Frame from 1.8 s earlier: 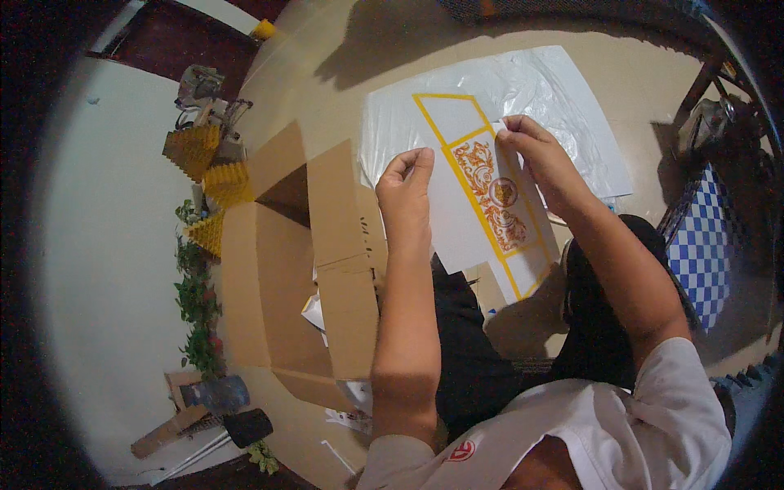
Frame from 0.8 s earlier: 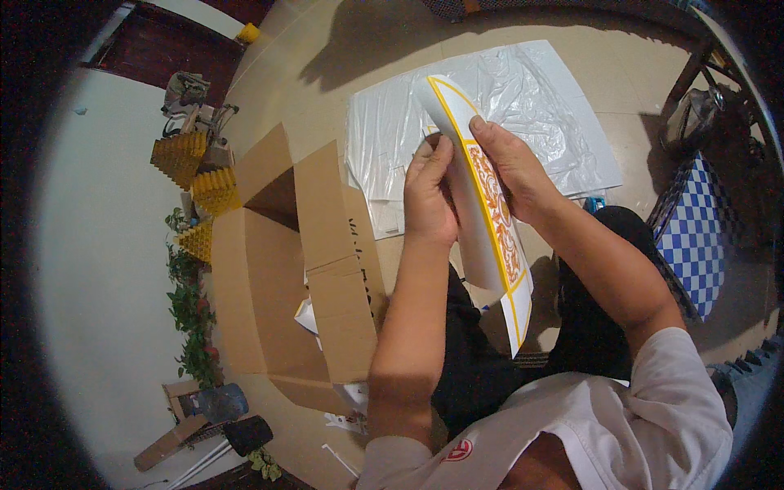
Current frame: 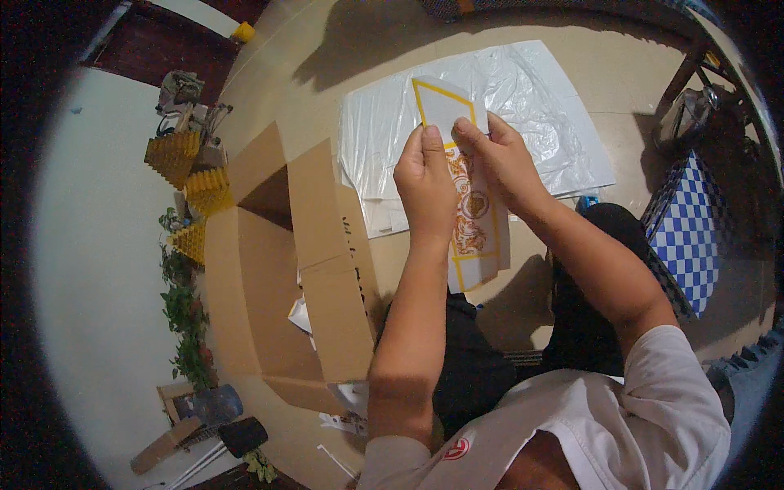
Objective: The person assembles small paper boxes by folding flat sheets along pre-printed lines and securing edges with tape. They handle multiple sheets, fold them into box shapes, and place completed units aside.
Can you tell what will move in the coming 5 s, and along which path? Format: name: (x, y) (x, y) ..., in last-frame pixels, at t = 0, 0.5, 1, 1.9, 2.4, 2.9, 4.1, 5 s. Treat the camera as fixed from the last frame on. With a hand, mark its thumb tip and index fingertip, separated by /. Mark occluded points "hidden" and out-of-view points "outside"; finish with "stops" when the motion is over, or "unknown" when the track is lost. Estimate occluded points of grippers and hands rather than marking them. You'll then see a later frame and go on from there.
white paper box blank with yellow borders and orange dragon print: (469, 196) (488, 169) (506, 145) (446, 106) (443, 102) (432, 125) (447, 123) (483, 168)
left hand: (433, 127)/(448, 139) (479, 150)/(478, 146) (483, 171)/(473, 177) (402, 142)/(441, 118) (453, 140)/(453, 120) (417, 142)/(435, 130) (461, 138)/(430, 134) (505, 166)/(448, 128)
right hand: (459, 125)/(458, 132) (500, 90)/(494, 100) (533, 71)/(521, 75) (460, 149)/(453, 145) (478, 123)/(469, 129) (489, 131)/(466, 148) (480, 146)/(466, 158) (504, 114)/(485, 128)

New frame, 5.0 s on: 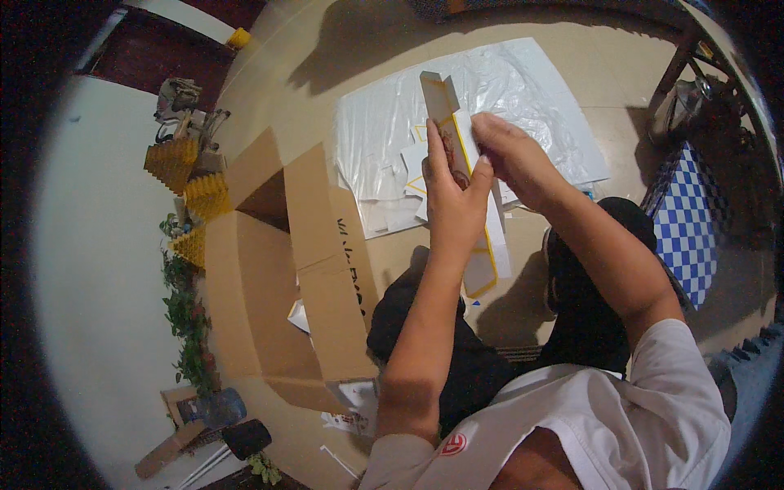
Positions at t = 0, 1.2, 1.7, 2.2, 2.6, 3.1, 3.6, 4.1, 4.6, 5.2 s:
white paper box blank with yellow borders and orange dragon print: (466, 165) (410, 179) (397, 148) (467, 166) (477, 194) (481, 187) (481, 191) (485, 201) (463, 200) (469, 160)
left hand: (487, 162)/(431, 128) (377, 139)/(358, 139) (409, 138)/(368, 135) (454, 151)/(385, 115) (375, 136)/(381, 123) (422, 148)/(431, 146) (447, 166)/(446, 159) (457, 176)/(450, 159) (463, 197)/(458, 172) (470, 186)/(456, 171)
right hand: (484, 111)/(467, 125) (447, 216)/(446, 213) (449, 202)/(438, 187) (469, 142)/(462, 135) (467, 179)/(460, 165) (471, 175)/(465, 159) (484, 169)/(469, 158) (474, 179)/(472, 170) (476, 198)/(473, 187) (476, 164)/(474, 138)

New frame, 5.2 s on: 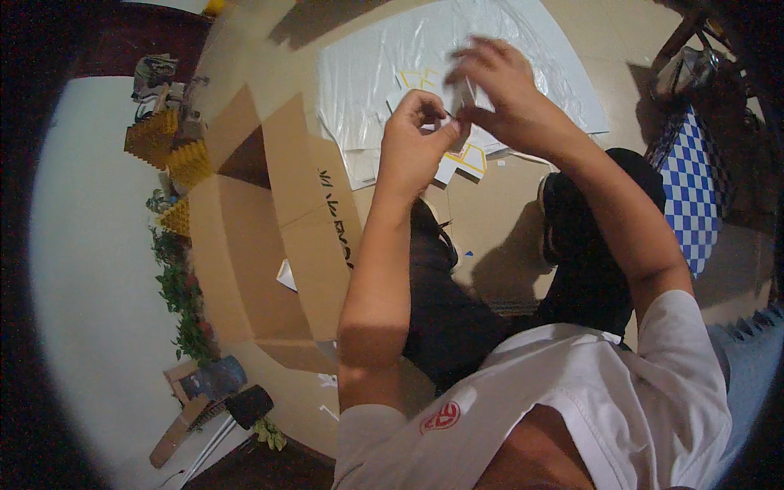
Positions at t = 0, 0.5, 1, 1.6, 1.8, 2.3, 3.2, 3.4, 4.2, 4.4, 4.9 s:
white paper box blank with yellow borders and orange dragon print: (461, 98) (447, 53) (406, 110) (434, 150) (432, 153) (429, 129) (419, 97) (433, 74) (370, 84) (369, 89) (370, 93)
left hand: (462, 126)/(446, 110) (455, 111)/(436, 96) (412, 92)/(402, 83) (442, 117)/(433, 102) (438, 107)/(431, 101) (394, 89)/(402, 82) (367, 85)/(385, 75) (433, 96)/(441, 107) (398, 89)/(404, 90) (405, 89)/(412, 91) (408, 86)/(413, 86)
right hand: (469, 102)/(465, 74) (453, 99)/(452, 62) (445, 154)/(438, 81) (451, 106)/(440, 83) (448, 106)/(441, 91) (470, 56)/(469, 36) (444, 89)/(434, 94) (458, 68)/(442, 79) (449, 86)/(448, 52) (451, 86)/(457, 51) (453, 86)/(444, 61)

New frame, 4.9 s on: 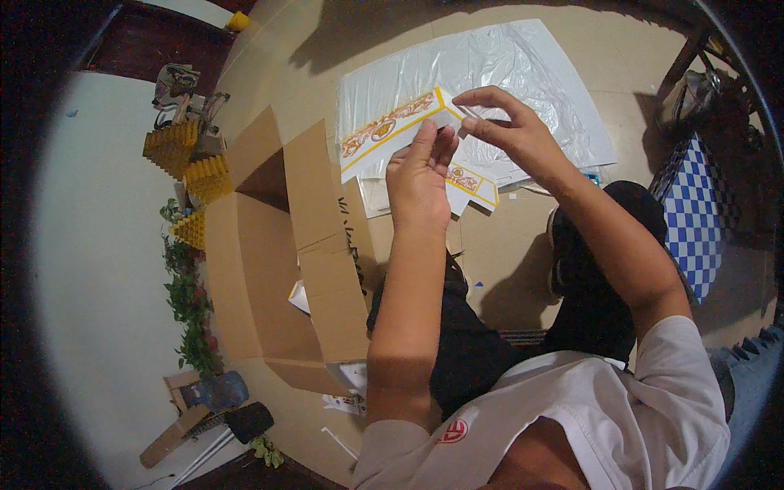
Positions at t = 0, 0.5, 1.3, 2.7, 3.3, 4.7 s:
white paper box blank with yellow borders and orange dragon print: (392, 129) (402, 146) (410, 153) (398, 141) (389, 146) (481, 124)
left hand: (427, 124)/(431, 123) (438, 125)/(441, 126) (441, 124)/(440, 129) (447, 125)/(446, 125) (446, 132)/(444, 130) (500, 133)/(493, 129)
right hand: (468, 125)/(461, 99) (464, 130)/(460, 90) (471, 134)/(461, 96) (463, 128)/(448, 112) (457, 131)/(445, 123) (591, 205)/(590, 209)

